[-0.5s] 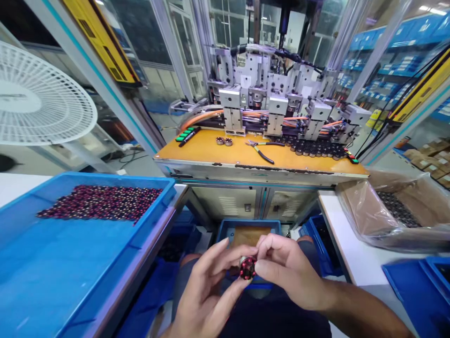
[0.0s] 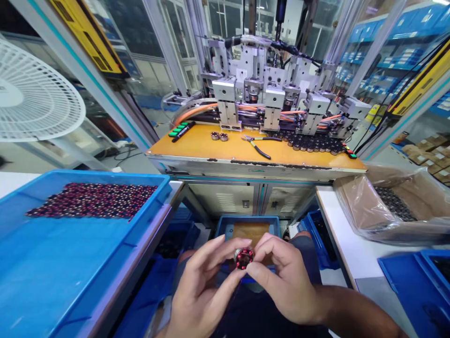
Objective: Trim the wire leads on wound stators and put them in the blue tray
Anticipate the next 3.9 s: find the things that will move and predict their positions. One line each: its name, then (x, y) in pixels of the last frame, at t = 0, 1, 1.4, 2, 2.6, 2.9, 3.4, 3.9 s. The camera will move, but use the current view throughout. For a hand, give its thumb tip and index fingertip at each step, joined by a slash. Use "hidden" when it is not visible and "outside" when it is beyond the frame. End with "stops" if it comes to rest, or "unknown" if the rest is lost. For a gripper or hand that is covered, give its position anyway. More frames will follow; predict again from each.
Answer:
black stator with red wire windings: (244, 258) (252, 260) (253, 270) (261, 289) (251, 278) (251, 282) (251, 291) (243, 294)
left hand: (237, 271)/(221, 239) (251, 272)/(249, 249) (257, 279)/(256, 262) (258, 304)/(262, 283) (252, 292)/(252, 272) (251, 296)/(251, 271) (249, 318)/(255, 277) (236, 326)/(248, 285)
right hand: (248, 268)/(257, 272) (262, 263)/(270, 264) (264, 257)/(276, 259) (267, 288)/(260, 269) (250, 271)/(260, 267) (260, 272)/(259, 281) (260, 283)/(261, 294) (276, 287)/(271, 281)

